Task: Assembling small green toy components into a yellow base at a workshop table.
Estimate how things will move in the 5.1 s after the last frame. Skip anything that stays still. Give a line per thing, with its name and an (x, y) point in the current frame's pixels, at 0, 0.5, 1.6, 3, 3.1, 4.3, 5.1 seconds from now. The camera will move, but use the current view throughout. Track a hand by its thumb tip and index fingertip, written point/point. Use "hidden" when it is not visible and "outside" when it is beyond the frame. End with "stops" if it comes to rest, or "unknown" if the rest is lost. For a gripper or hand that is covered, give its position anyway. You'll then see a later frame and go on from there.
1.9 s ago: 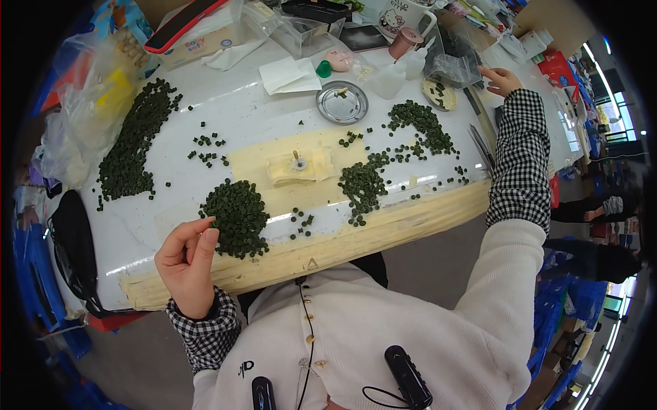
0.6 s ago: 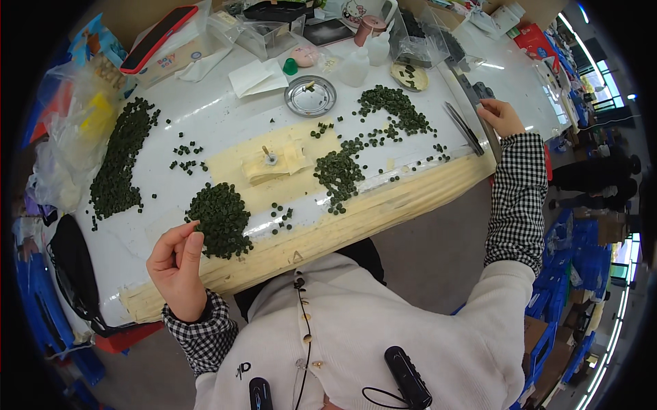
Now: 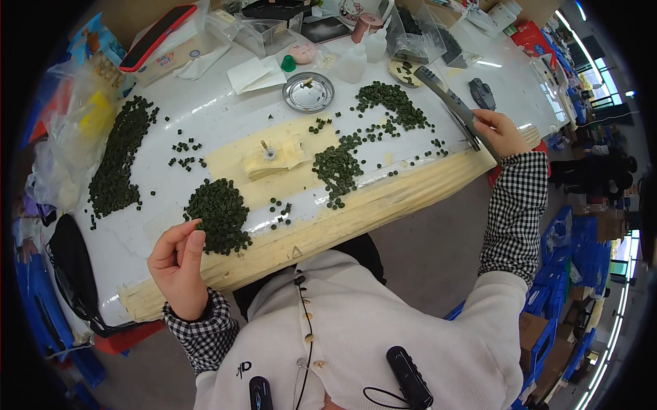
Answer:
long flat metal bar: (460, 112) (460, 105) (394, 144) (471, 112) (470, 118) stops
small green toy cap: hidden hidden hidden hidden hidden (223, 239) (225, 222)
left hand: (197, 231)/(195, 222) (197, 232)/(194, 224) (200, 232)/(196, 222) (188, 235)/(186, 224) (189, 232)/(186, 222) (222, 242)/(212, 230) (222, 230)/(215, 216)
right hand: (476, 124)/(472, 113) (471, 122)/(466, 111) (447, 166)/(431, 149) (481, 115)/(479, 106) (479, 115)/(477, 102) (249, 235)/(245, 222) (243, 225)/(239, 214)

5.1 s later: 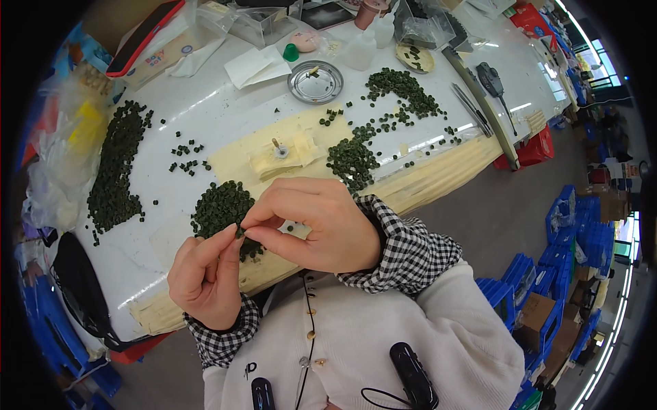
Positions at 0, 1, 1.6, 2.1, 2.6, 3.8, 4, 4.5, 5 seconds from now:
small green toy cap: (239, 232) (238, 225) (233, 216) (233, 208) (237, 220) (274, 222) (279, 210) stops
small green toy cap: hidden hidden hidden hidden hidden (215, 221) (215, 218) (218, 226) (250, 221)
left hand: (236, 239)/(227, 226) (252, 231)/(243, 214) (250, 226)/(240, 208) (265, 233)/(250, 202) (254, 229)/(247, 209) (206, 218)/(212, 192) (204, 225)/(210, 198) (203, 230)/(217, 210) (236, 229)/(251, 208)
right hand: (260, 235)/(255, 224) (269, 219)/(258, 207) (268, 211)/(257, 198) (270, 209)/(251, 192) (273, 215)/(258, 203) (304, 217)/(297, 207) (316, 203)/(308, 195) (339, 163)/(339, 157) (321, 201)/(313, 188)

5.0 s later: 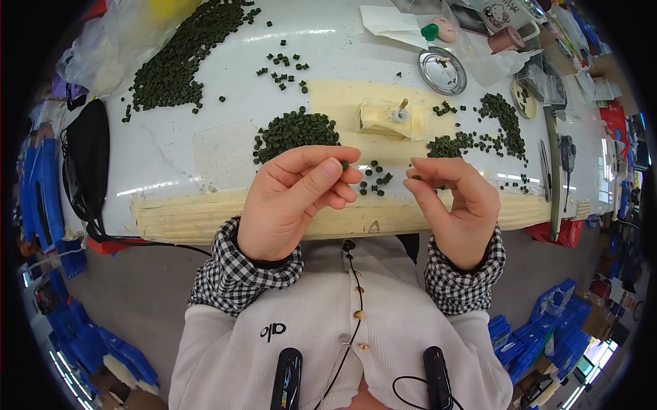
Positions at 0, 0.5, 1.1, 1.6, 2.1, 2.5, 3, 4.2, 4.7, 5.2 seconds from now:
small green toy cap: (344, 165) (348, 171) (351, 172) (349, 170) (346, 170) (357, 180) (356, 177) (360, 173) (356, 168) (358, 174)
small green toy insert: (416, 177) (381, 173) (378, 165) (376, 169) (376, 164) (375, 167) (371, 171) (362, 173) (358, 168) (360, 174)
left hand: (326, 166)/(350, 152) (331, 170)/(348, 159) (337, 172)/(347, 156) (334, 170)/(349, 158) (338, 175)/(344, 159) (347, 189)/(353, 168) (344, 191)/(350, 168) (344, 187)/(351, 166) (340, 181)/(346, 162) (343, 185)/(351, 168)
right hand: (415, 182)/(418, 166) (387, 185)/(377, 162) (383, 173)/(383, 160) (381, 175)/(384, 159) (379, 174)/(383, 160) (378, 173)/(383, 163) (377, 177)/(383, 166) (368, 184)/(369, 164) (366, 189)/(364, 165) (366, 193)/(361, 172)

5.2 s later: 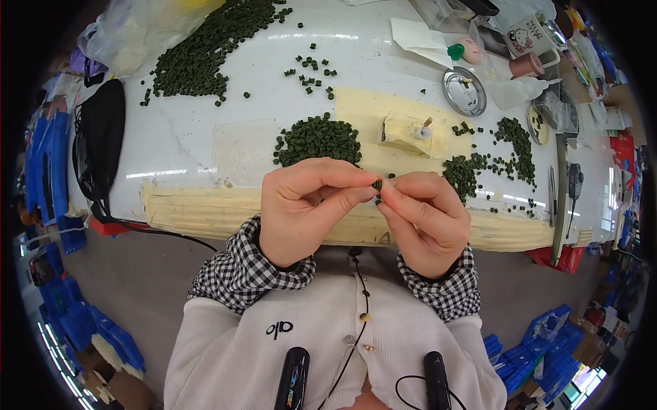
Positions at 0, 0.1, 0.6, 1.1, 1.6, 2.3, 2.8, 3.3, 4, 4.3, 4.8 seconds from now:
small green toy cap: (377, 186) (377, 186) (384, 184) (384, 181) (378, 166) (385, 177) (385, 177) (380, 171) (378, 165) (380, 168) (387, 210)
small green toy insert: (379, 186) (379, 186) (386, 184) (387, 181) (381, 166) (388, 177) (387, 177) (383, 171) (380, 165) (382, 169) (387, 210)
thin glue applicator needle: (427, 123) (427, 123) (427, 123) (427, 123) (422, 122) (410, 170) (411, 167) (419, 123) (426, 123) stops
left hand: (361, 195)/(371, 179) (363, 195)/(373, 180) (368, 196)/(376, 175) (368, 194)/(376, 173) (367, 176)/(372, 158) (368, 187)/(375, 170) (368, 187)/(378, 170) (367, 181)/(373, 162) (365, 178)/(371, 161) (366, 180)/(374, 166) (376, 216)/(381, 204)

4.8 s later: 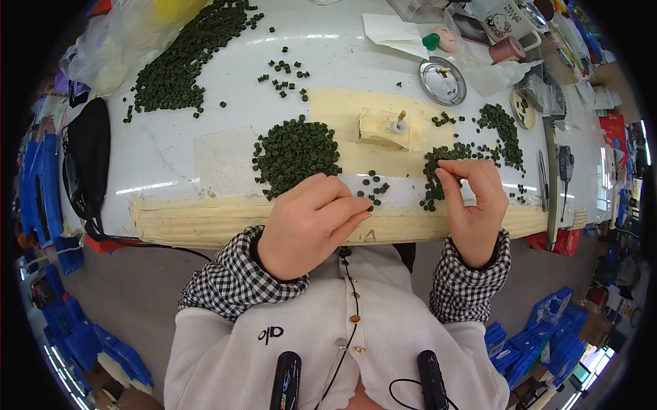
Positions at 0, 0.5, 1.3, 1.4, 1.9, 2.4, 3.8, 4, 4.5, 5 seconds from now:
small green toy insert: hidden hidden hidden hidden (398, 186) (391, 181) (376, 184) (372, 184) (369, 183) (365, 176)
left hand: (359, 214)/(363, 202) (319, 191)/(316, 181) (322, 207)/(324, 199) (322, 201)/(324, 195) (292, 154)/(312, 151) (331, 162)/(355, 162) (349, 193)/(356, 169) (355, 197)/(357, 178) (356, 199)/(356, 181) (355, 188)/(356, 169)
right hand: (446, 174)/(450, 167) (432, 179)/(436, 174) (443, 178)/(442, 167) (444, 177)/(441, 166) (403, 192)/(399, 175) (395, 188)/(386, 173) (377, 196)/(378, 179) (376, 196)/(377, 179) (375, 193)/(374, 178) (372, 200)/(369, 175)

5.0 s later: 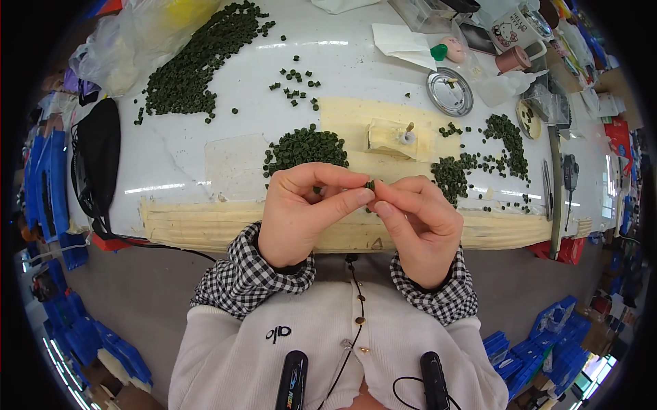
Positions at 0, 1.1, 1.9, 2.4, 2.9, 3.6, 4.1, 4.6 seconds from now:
left hand: (363, 197)/(364, 179) (365, 204)/(365, 187) (367, 205)/(368, 190) (368, 204)/(368, 192) (359, 200)/(362, 182) (359, 199)/(362, 183) (358, 199)/(360, 180) (355, 189)/(357, 171)
right hand: (379, 209)/(377, 185) (384, 200)/(385, 182) (384, 201)/(385, 183) (383, 202)/(383, 180) (380, 205)/(379, 178) (381, 207)/(378, 179) (383, 206)/(380, 181) (425, 143)/(433, 125)

